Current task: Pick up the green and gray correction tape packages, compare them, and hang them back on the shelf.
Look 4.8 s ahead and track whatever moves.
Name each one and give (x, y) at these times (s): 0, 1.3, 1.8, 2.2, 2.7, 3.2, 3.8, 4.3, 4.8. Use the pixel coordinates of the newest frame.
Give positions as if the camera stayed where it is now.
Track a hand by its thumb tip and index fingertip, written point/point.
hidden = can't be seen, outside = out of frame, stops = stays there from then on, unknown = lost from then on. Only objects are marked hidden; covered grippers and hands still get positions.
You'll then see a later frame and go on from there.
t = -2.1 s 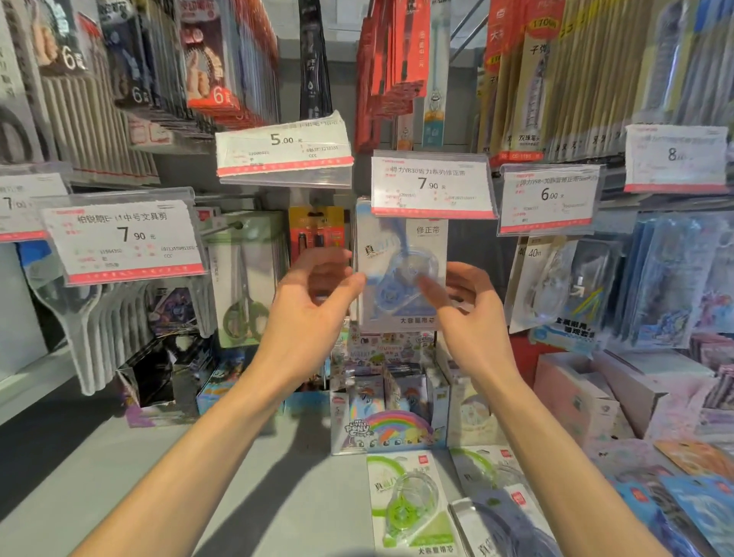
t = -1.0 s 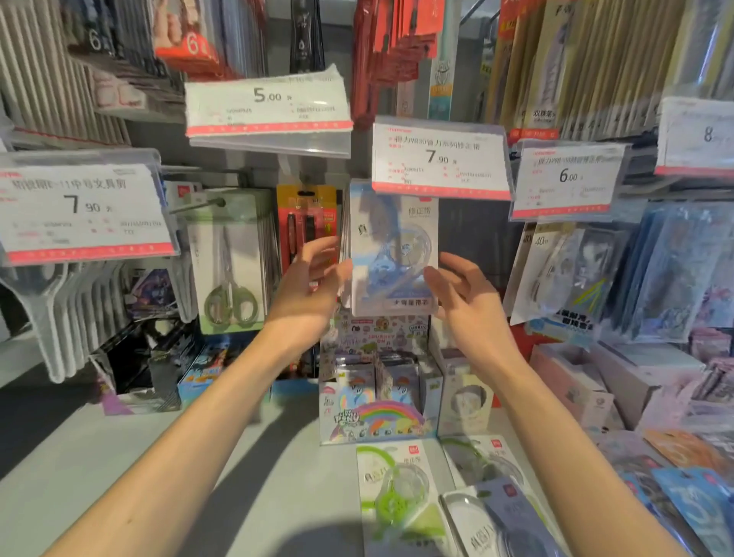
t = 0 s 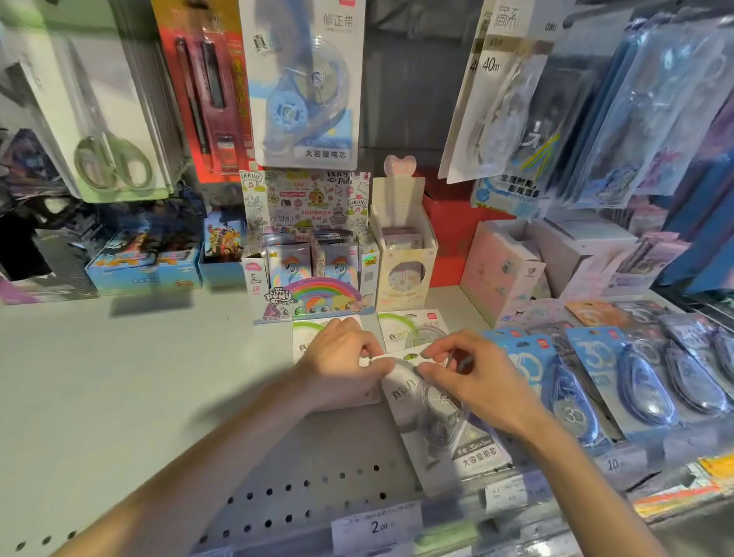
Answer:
gray and white correction tape package: (439, 416) (422, 337) (387, 332) (374, 269) (366, 173) (355, 121) (341, 57) (335, 65) (351, 48)
green correction tape package: (327, 358) (333, 365) (332, 331) (312, 272) (201, 132) (137, 9) outside (140, 32) (239, 103)
left hand: (392, 356)/(381, 359) (351, 366)/(325, 333) (350, 347)/(333, 292) (311, 285)/(291, 243) (212, 169)/(188, 119) (139, 74)/outside (129, 54)/outside (152, 88)/outside (240, 140)/(207, 81)
right hand: (418, 364)/(424, 357) (422, 323)/(432, 317) (355, 316)/(358, 303) (330, 279)/(343, 240) (377, 178)/(377, 145) (363, 131)/(375, 98) (345, 60)/(360, 22) (320, 59)/(342, 77) (389, 113)/(399, 98)

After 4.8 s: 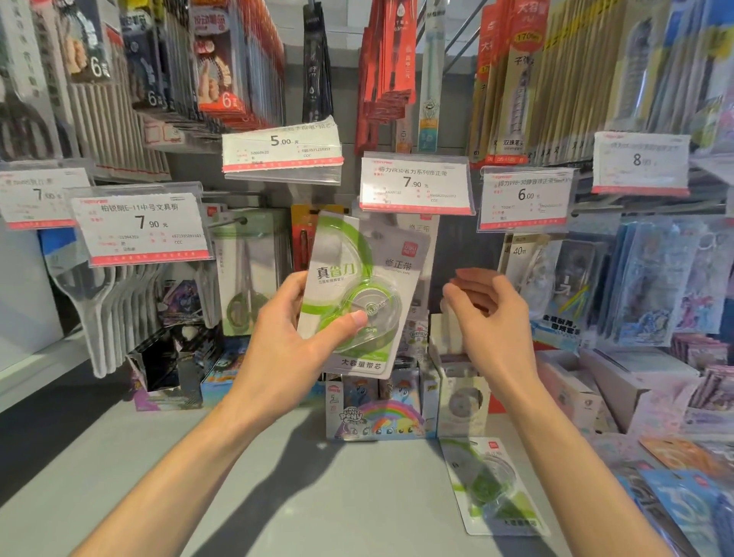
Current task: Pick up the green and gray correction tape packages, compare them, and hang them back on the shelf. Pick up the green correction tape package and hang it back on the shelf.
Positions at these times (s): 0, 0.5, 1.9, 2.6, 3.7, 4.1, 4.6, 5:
green correction tape package: (362, 295) (417, 303) (392, 261) (394, 260) (389, 248) stops
green correction tape package: (492, 485) (492, 485) (492, 485) (492, 485) (477, 486) (474, 501) (420, 456) (410, 398)
left hand: (363, 317)/(343, 281) (371, 279)/(358, 244) (353, 259)/(348, 238) (362, 253)/(349, 232) (378, 435)/(384, 430) (387, 464)/(392, 461) (397, 438)/(402, 417) (385, 371)/(388, 360)
right hand: (448, 285)/(455, 274) (436, 302)/(440, 292) (413, 264)/(434, 255) (396, 256)/(419, 237) (462, 487)/(476, 450) (465, 496)/(477, 458) (425, 453)/(435, 415) (415, 408)/(416, 374)

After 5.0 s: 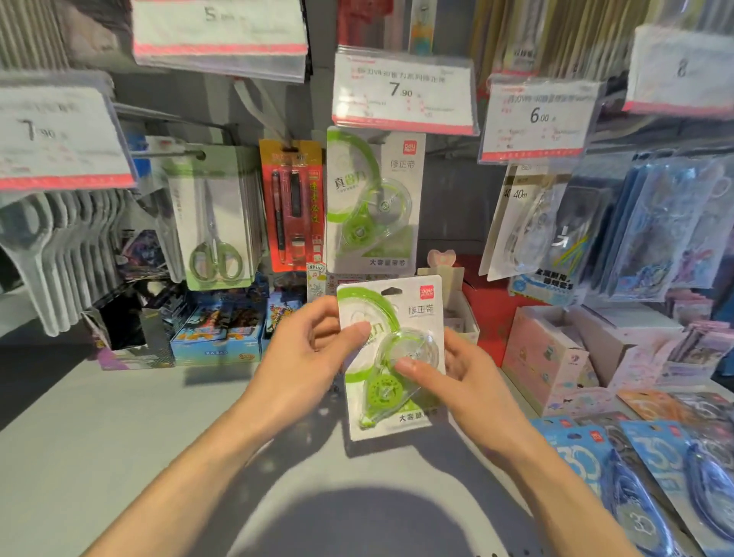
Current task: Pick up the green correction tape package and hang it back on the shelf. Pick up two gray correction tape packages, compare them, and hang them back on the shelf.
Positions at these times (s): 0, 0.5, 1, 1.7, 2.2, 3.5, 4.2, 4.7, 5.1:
green correction tape package: (392, 356) (429, 257) (408, 205) (393, 209) (382, 207) stops
7.90 price tag: (405, 92) (405, 92) (411, 76) (406, 95) stops
left hand: (366, 327)/(370, 315) (332, 155)/(336, 152) (339, 81)/(349, 95) (338, 119)/(345, 126) (340, 132)/(347, 135) (281, 337)/(285, 337) (592, 411)/(605, 408) outside outside/(726, 417)
right hand: (398, 366)/(400, 330) (431, 269)/(436, 243) (407, 217)/(420, 194) (384, 198)/(410, 192) (385, 196)/(423, 203) (459, 383)/(452, 382) (708, 407)/(699, 418) outside outside

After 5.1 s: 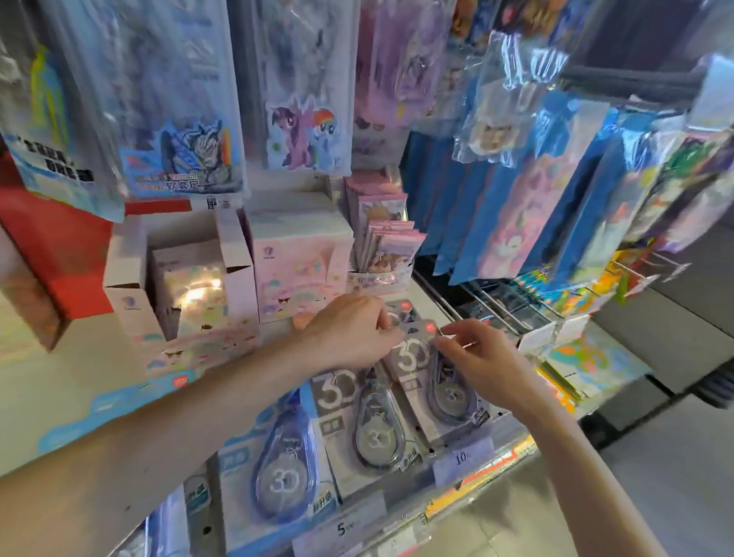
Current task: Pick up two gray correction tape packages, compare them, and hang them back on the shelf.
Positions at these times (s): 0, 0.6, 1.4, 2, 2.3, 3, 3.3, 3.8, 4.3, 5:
gray 30 correction tape package: (436, 377) (444, 326) (375, 296) (403, 301) (380, 297) (84, 356) hidden hidden hidden hidden
gray 30 correction tape package: (401, 312) (401, 312) (425, 341) (449, 295) (444, 297) (312, 302) hidden hidden hidden hidden
left hand: (402, 327)/(384, 335) (407, 277)/(406, 272) (381, 299)/(350, 277) (396, 292)/(378, 271) (406, 304)/(361, 271) (140, 370)/(73, 292) unknown
right hand: (435, 336)/(439, 334) (447, 286)/(447, 287) (413, 349)/(411, 305) (428, 321)/(429, 267) (436, 307)/(429, 268) (321, 336)/(327, 291) outside unknown

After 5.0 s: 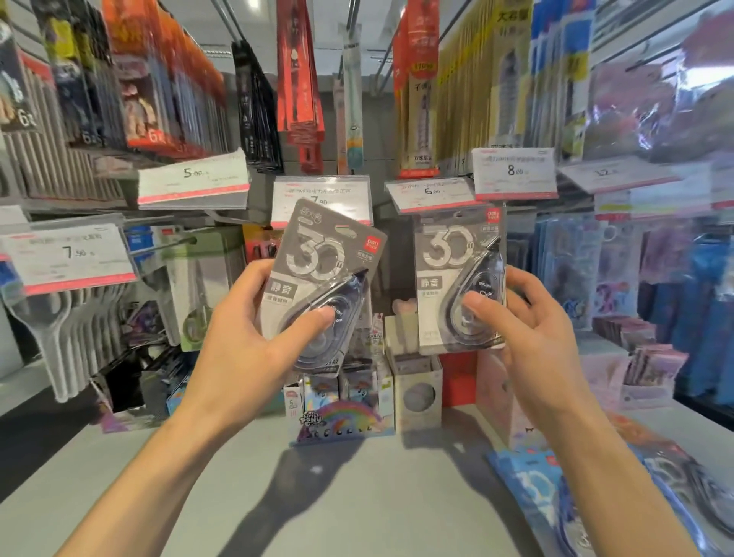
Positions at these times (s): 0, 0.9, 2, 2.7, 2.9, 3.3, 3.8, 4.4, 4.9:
green correction tape package: (314, 263) (314, 263) (314, 263) (314, 263) (314, 263) (314, 263) (324, 282) stops
gray 30 correction tape package: (321, 287) (353, 247) (395, 302) (455, 314) (442, 279) (420, 264) (393, 266) stops
gray 30 correction tape package: (460, 278) (429, 266) (441, 243) (441, 243) hidden hidden hidden hidden hidden
left hand: (328, 315)/(315, 272) (366, 267)/(347, 220) (396, 319)/(384, 287) (415, 254)/(408, 223) (406, 230)/(405, 209) (403, 238)/(403, 212) (323, 285)/(293, 262) (325, 285)/(295, 257) (330, 402)/(337, 404)
right hand: (470, 301)/(480, 272) (432, 278)/(446, 257) (440, 303)/(430, 300) (472, 311)/(475, 302) (460, 272)/(464, 265) (435, 242)/(443, 235) (405, 272)/(423, 269) (407, 280)/(417, 269) (524, 411)/(517, 415)

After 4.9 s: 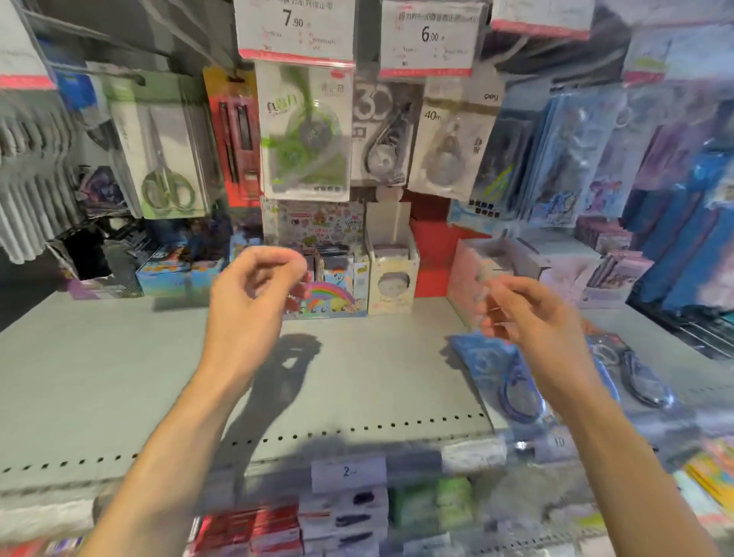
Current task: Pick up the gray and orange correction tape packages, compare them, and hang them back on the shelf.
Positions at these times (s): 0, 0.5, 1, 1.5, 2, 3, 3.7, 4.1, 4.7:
gray 30 correction tape package: (633, 372) (633, 372) (633, 372) (649, 353) (645, 284) (617, 282) (672, 278) (590, 268) (325, 182)
orange 30 correction tape package: (572, 323) (572, 323) (572, 323) (572, 323) (572, 323) (624, 325) (632, 296) (581, 275) (421, 249)
left hand: (301, 263)/(308, 262) (527, 329)/(542, 329) (601, 324)/(595, 321) (619, 312)/(604, 320) (644, 292)/(603, 280) (611, 288)/(581, 273) (671, 294)/(632, 268) (574, 281)/(538, 253) (331, 213)/(313, 175)
right hand: (494, 288)/(486, 292) (654, 312)/(651, 315) (631, 342)/(629, 339) (648, 327)/(638, 324) (648, 270)/(642, 277) (644, 335)/(641, 309) (671, 302)/(659, 277) (627, 281)/(611, 256) (436, 262)/(449, 229)

